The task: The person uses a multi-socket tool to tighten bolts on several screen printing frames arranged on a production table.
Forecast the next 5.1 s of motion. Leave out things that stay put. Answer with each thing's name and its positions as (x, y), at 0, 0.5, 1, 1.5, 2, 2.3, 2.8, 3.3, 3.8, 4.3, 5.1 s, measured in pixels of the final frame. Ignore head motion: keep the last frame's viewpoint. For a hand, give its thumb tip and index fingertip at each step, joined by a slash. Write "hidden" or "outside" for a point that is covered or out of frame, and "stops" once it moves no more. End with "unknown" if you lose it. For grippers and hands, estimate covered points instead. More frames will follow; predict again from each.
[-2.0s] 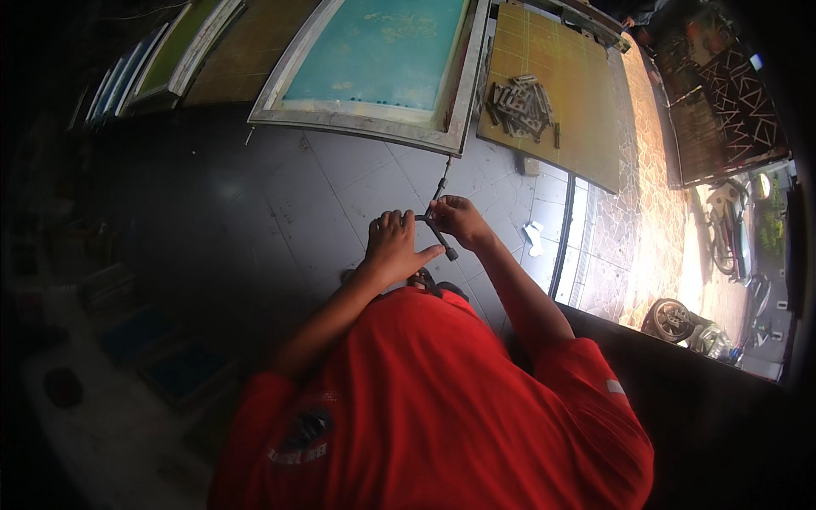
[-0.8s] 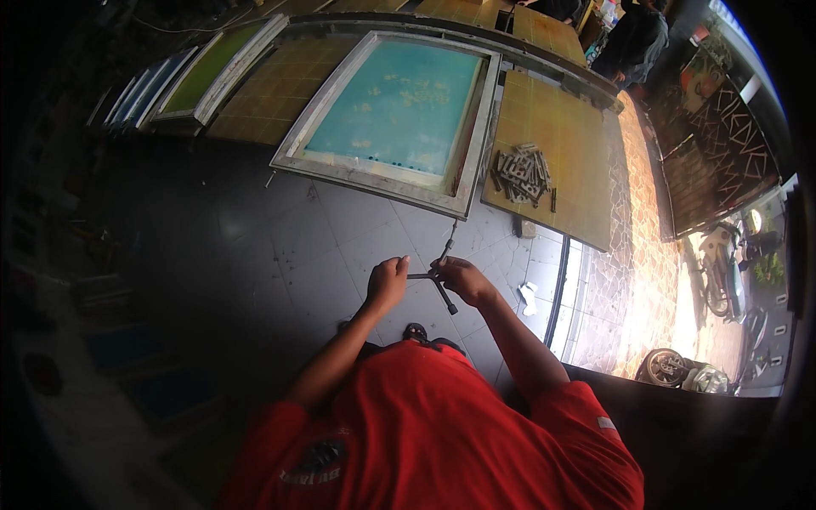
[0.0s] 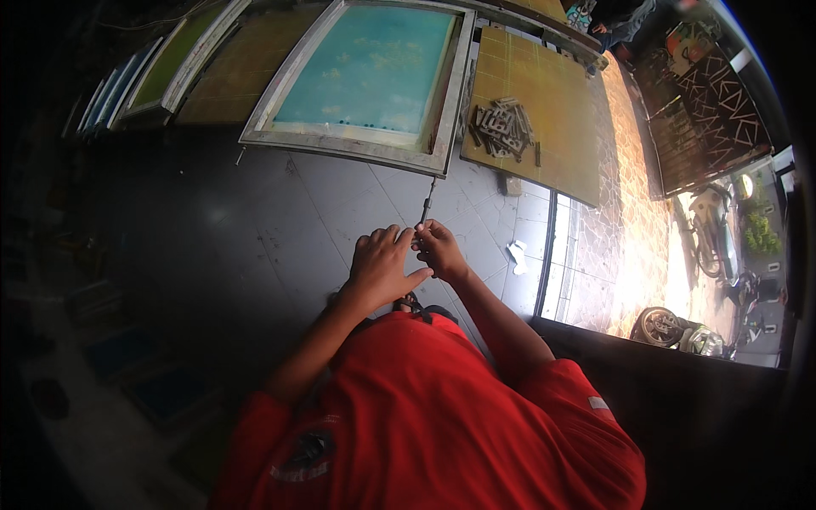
left hand: (422, 262)/(405, 235) (407, 249)/(394, 254) (432, 296)/(421, 292) (424, 269)/(405, 264) (431, 302)/(420, 290) (420, 265)/(398, 253) (393, 260)/(420, 274) (401, 237)/(417, 248) (401, 229)/(398, 221) (394, 225)/(422, 253) (399, 232)/(416, 249)

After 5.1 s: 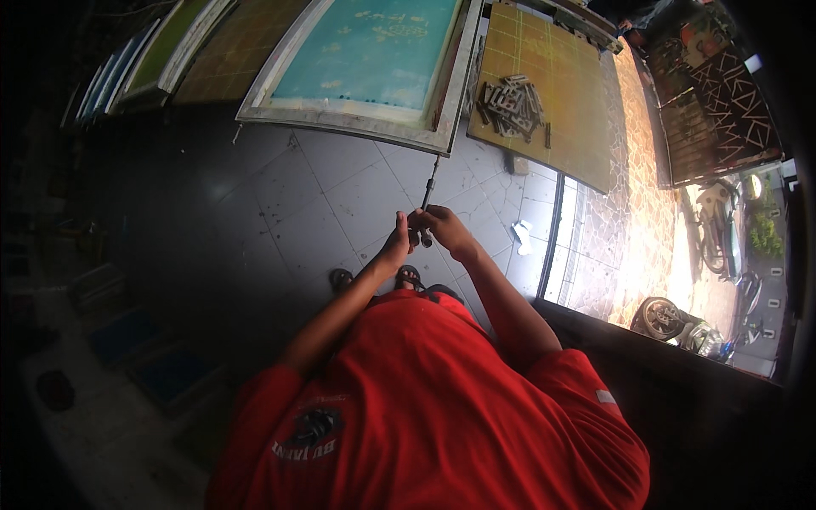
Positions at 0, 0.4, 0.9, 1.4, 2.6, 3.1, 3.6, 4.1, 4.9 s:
left hand: (399, 213)/(417, 229) (368, 205)/(414, 223) (429, 231)/(419, 216) (400, 197)/(444, 217) (405, 201)/(422, 223) (432, 214)/(427, 225) (435, 233)/(422, 218) (434, 203)/(428, 217) (446, 210)/(430, 220)
right hand: (420, 214)/(415, 220) (423, 217)/(420, 224) (425, 224)/(420, 225) (453, 225)/(440, 230) (391, 238)/(406, 228) (442, 248)/(425, 249) (442, 252)/(436, 257) (418, 248)/(431, 242) (430, 247)/(444, 247)

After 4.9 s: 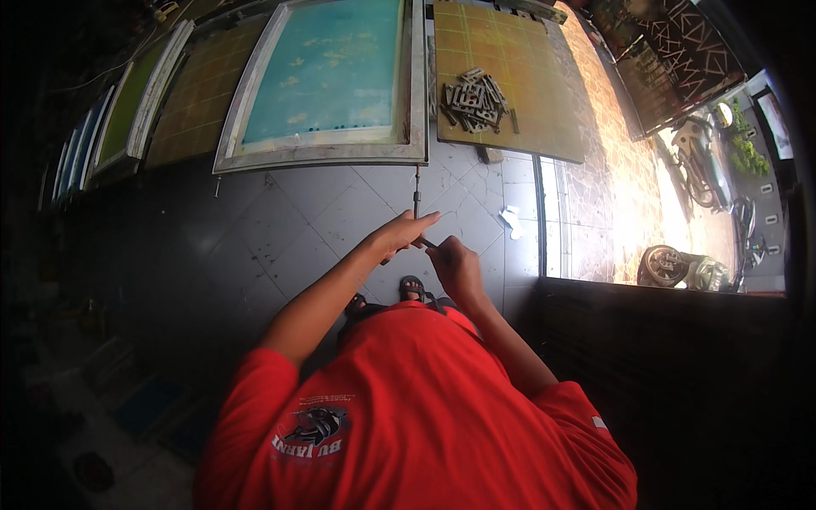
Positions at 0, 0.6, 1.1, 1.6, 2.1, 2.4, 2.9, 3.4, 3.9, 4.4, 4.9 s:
Y-shaped socket wrench: (417, 237) (418, 236) (421, 237) (417, 241) (424, 236) (416, 238) (425, 235) (417, 237) (416, 237) (415, 241) (358, 278)
left hand: (435, 217)/(422, 229) (430, 219)/(426, 226) (425, 208)/(423, 220) (433, 200)/(421, 215) (424, 205)/(430, 216) (436, 197)/(429, 212) (430, 204)/(434, 218) (428, 207)/(423, 217) (436, 199)/(430, 213) (421, 199)/(420, 212) (376, 250)/(373, 259)
right hand: (428, 254)/(441, 252) (446, 248)/(449, 253) (446, 245)/(443, 242) (418, 258)/(422, 245) (448, 246)/(443, 252) (410, 272)/(415, 251) (445, 245)/(443, 253) (446, 244)/(456, 229) (420, 260)/(426, 248) (425, 187)/(415, 191) (414, 188)/(414, 195)

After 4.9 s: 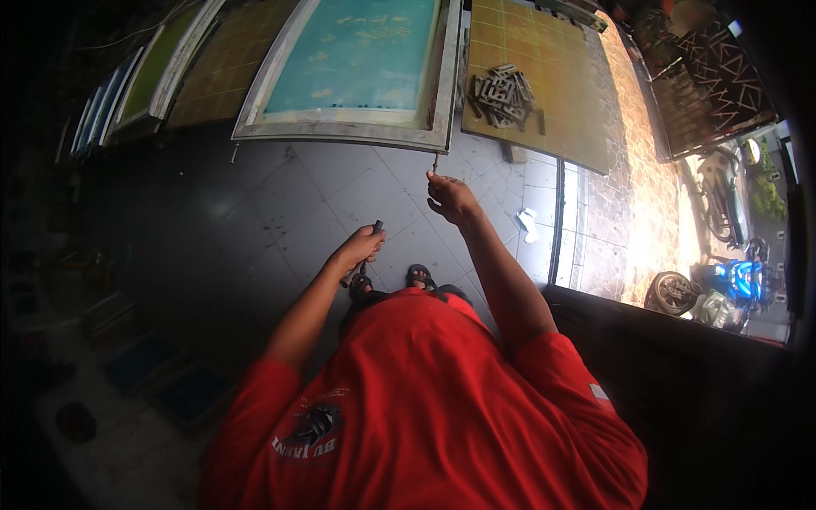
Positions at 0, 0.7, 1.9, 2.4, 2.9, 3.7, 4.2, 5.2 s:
Y-shaped socket wrench: (363, 259) (311, 324) (314, 329) (310, 328) (306, 326) (302, 336) (250, 220) (246, 195)
long metal bolt: (436, 164) (433, 168) (435, 168) (438, 167) (435, 176) (542, 149) hidden hidden
left hand: (384, 233)/(381, 242) (318, 304)/(319, 312) (321, 306)/(321, 314) (319, 306)/(319, 313) (315, 305)/(315, 312) (301, 310)/(306, 317) (254, 189)/(256, 195) (250, 167)/(256, 173)
right hand: (430, 176)/(430, 182) (433, 180)/(426, 187) (428, 180)/(426, 189) (434, 181)/(430, 187) (437, 187)/(428, 192) (539, 150)/(544, 146) (267, 231)/(268, 230) (256, 209)/(259, 212)

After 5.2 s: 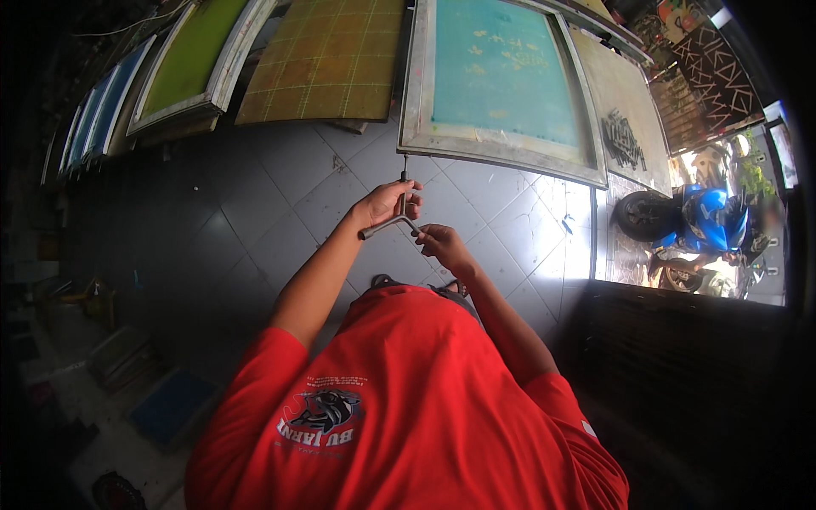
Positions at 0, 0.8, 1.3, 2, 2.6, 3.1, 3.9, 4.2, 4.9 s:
right hand: (420, 233)/(415, 236) (418, 233)/(406, 244) (386, 261)/(395, 234) (429, 233)/(431, 244) (425, 239)/(421, 242) (424, 236)/(434, 239) (420, 234)/(410, 241) (434, 232)/(432, 237) (430, 234)/(424, 240)

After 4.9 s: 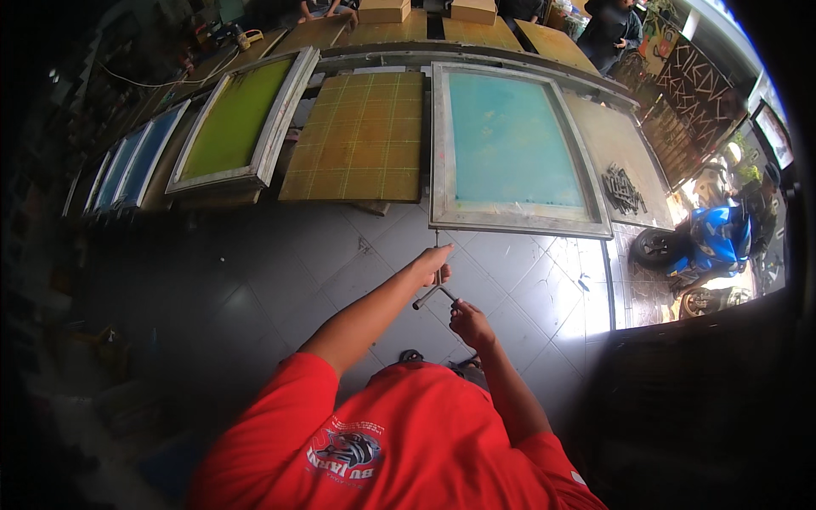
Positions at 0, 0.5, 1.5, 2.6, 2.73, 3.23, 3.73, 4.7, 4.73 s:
Y-shaped socket wrench: (439, 286) (425, 286) (432, 288) (421, 287) (426, 288) (434, 285) (423, 283) stops
left hand: (450, 245)/(449, 259) (441, 246)/(434, 259) stops
right hand: (460, 300)/(455, 306) (410, 322)/(420, 308) (428, 314)/(425, 292) (418, 328)/(426, 305) (437, 310)/(442, 291) (452, 297)/(457, 306) (419, 299)/(428, 283) (423, 311)/(431, 291) (417, 314)/(424, 293)

